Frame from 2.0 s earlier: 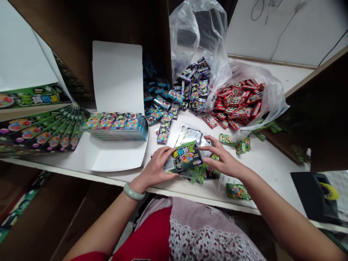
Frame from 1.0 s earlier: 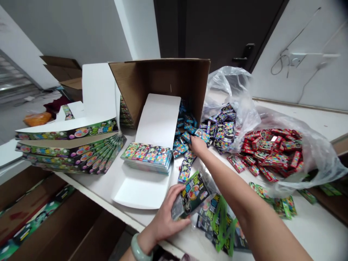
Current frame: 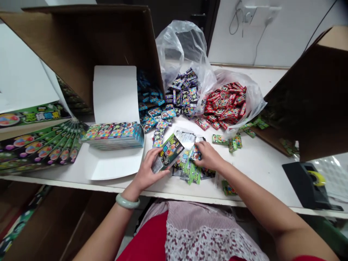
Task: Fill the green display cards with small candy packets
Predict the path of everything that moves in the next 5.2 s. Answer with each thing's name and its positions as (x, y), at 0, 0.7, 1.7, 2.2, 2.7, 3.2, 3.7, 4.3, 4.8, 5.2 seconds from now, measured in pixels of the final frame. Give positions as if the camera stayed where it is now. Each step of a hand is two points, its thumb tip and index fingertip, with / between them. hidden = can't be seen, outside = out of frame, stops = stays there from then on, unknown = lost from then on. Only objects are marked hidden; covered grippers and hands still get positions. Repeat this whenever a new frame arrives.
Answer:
green and black display card sleeve: (168, 154) (183, 165) (182, 158) (192, 181) (192, 189) (191, 191) (191, 189) (190, 187) stops
blue candy packet: (196, 153) (204, 158) (197, 150) (196, 156) (193, 165) (192, 167) (193, 165) stops
left hand: (168, 170)/(164, 150) (175, 183)/(178, 157) (178, 178)/(174, 151) (187, 173)/(182, 150) (185, 183)/(187, 162) (185, 179)/(187, 168) (183, 169)/(184, 166) (187, 167)/(186, 164) (187, 163)/(185, 164) (187, 162)/(187, 162)
right hand: (197, 160)/(194, 142) (211, 170)/(200, 157) (198, 167)/(198, 146) (199, 163)/(196, 155) (199, 172)/(195, 168) (203, 175)/(200, 166) (203, 167)/(203, 168) (196, 165)/(198, 163) (195, 165)/(198, 167) (195, 164)/(197, 167)

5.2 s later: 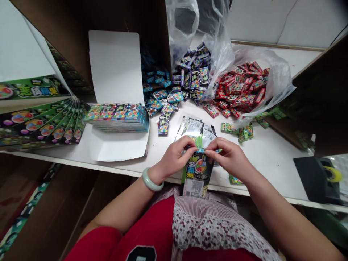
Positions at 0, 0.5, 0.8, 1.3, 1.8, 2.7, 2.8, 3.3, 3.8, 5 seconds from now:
left hand: (196, 149)/(196, 149) (198, 154)/(199, 149) (198, 155)/(201, 149) (202, 156)/(200, 153) (201, 154)/(201, 153) (202, 153)/(202, 152) (202, 153)/(201, 151) (202, 152)/(200, 150) (201, 152)/(201, 151) (200, 148)/(197, 147)
right hand: (205, 151)/(207, 155) (208, 147)/(206, 149) (207, 145)/(206, 147) (205, 147)/(208, 147) (205, 148)/(209, 151) (206, 145)/(208, 148) (206, 145)/(208, 148) (209, 147)/(208, 146) (211, 154)/(208, 150) (210, 156)/(202, 152)

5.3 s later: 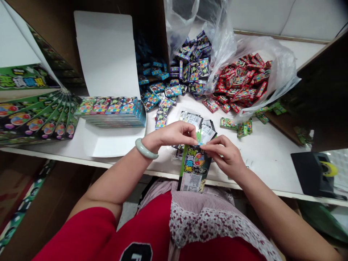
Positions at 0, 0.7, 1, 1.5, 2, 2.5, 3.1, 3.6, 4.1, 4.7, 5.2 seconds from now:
green and black display card sleeve: (195, 169) (193, 169) (192, 170) (193, 169) (194, 172) (198, 170) (197, 168) (197, 172) (203, 168) (229, 170) (233, 168)
left hand: (199, 145)/(195, 143) (192, 142)/(194, 142) (195, 143)/(194, 145) (194, 144)/(192, 144) (197, 144)/(194, 146) (196, 147)/(199, 145) (195, 142)/(193, 142) (198, 147)/(196, 149) (194, 151)/(195, 145) (195, 150)/(198, 144) (196, 142)/(195, 140)
right hand: (209, 151)/(200, 148) (208, 150)/(203, 145) (205, 149)/(201, 144) (204, 150)/(195, 144) (206, 150)/(197, 148) (208, 149)/(202, 144) (207, 149)/(196, 147) (204, 150)/(201, 147) (208, 149)/(205, 142) (214, 151)/(209, 147) (241, 147)/(240, 147)

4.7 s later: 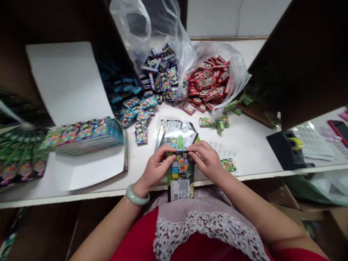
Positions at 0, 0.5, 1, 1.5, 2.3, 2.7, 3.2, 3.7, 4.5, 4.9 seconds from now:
green and black display card sleeve: (181, 175) (180, 172) (185, 174) (180, 176) (165, 161) (59, 134) (64, 130) stops
green and black display card sleeve: hidden hidden hidden hidden hidden (167, 149) (169, 142) (168, 146) (165, 143) (173, 144)
left hand: (173, 157)/(175, 150) (173, 149)/(173, 147) (179, 150)/(179, 150) (176, 153)/(174, 152) (138, 174)/(140, 158) (68, 137)/(76, 124) (172, 156)/(163, 138) (156, 139)/(159, 136) (160, 136)/(155, 131) (167, 151)/(167, 146)
right hand: (190, 154)/(185, 151) (221, 142)/(220, 142) (220, 137)/(221, 138) (178, 147)/(181, 150) (179, 143)/(176, 145) (186, 146)/(184, 146) (171, 137)/(170, 123) (173, 133)/(176, 133) (171, 148)/(171, 138) (179, 142)/(188, 142)

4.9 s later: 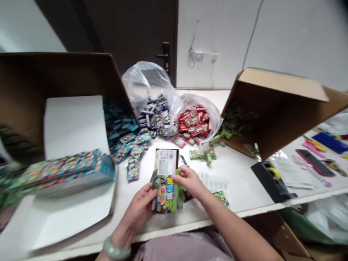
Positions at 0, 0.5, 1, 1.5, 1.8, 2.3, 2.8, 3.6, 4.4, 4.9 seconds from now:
green and black display card sleeve: (165, 181) (167, 197) (174, 210) (176, 221) (174, 222) (169, 226) (173, 225) (178, 218) (172, 223) (175, 223)
left hand: (159, 190)/(160, 184) (158, 178)/(156, 170) (163, 191)/(160, 173) (164, 184)/(164, 175) (165, 185)/(164, 183) (160, 197)/(162, 196) (165, 197)/(166, 196) (170, 192)/(169, 191) (168, 192)/(168, 195) (173, 195)/(168, 193)
right hand: (171, 179)/(180, 179) (172, 207)/(175, 200) (184, 185)/(186, 170) (184, 180)/(184, 175) (181, 185)/(183, 183) (179, 194)/(179, 193) (184, 192)/(183, 194) (208, 175)/(209, 177) (172, 188)/(178, 191) (172, 190)/(174, 188)

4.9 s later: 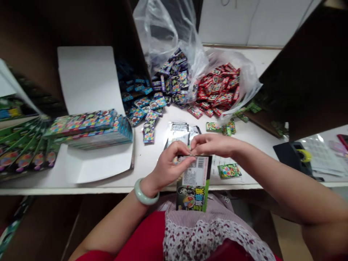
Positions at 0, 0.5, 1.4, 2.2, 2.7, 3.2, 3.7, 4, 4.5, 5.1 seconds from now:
green and black display card sleeve: (194, 183) (183, 162) (174, 143) (177, 143) (183, 143) (186, 155) (187, 155) (184, 151) (188, 154) (170, 145)
green candy packet: (229, 128) (233, 125) (245, 134) (242, 137) (235, 130) (210, 152) (211, 151) (213, 141) (208, 154) hidden
right hand: (191, 154)/(193, 153) (236, 123)/(231, 123) (248, 130)/(243, 131) (247, 134)/(252, 129) (236, 145)/(237, 122) (219, 160)/(201, 145) (219, 160)/(202, 145) (218, 156)/(207, 136) (212, 164)/(202, 147) (194, 118)/(194, 116)

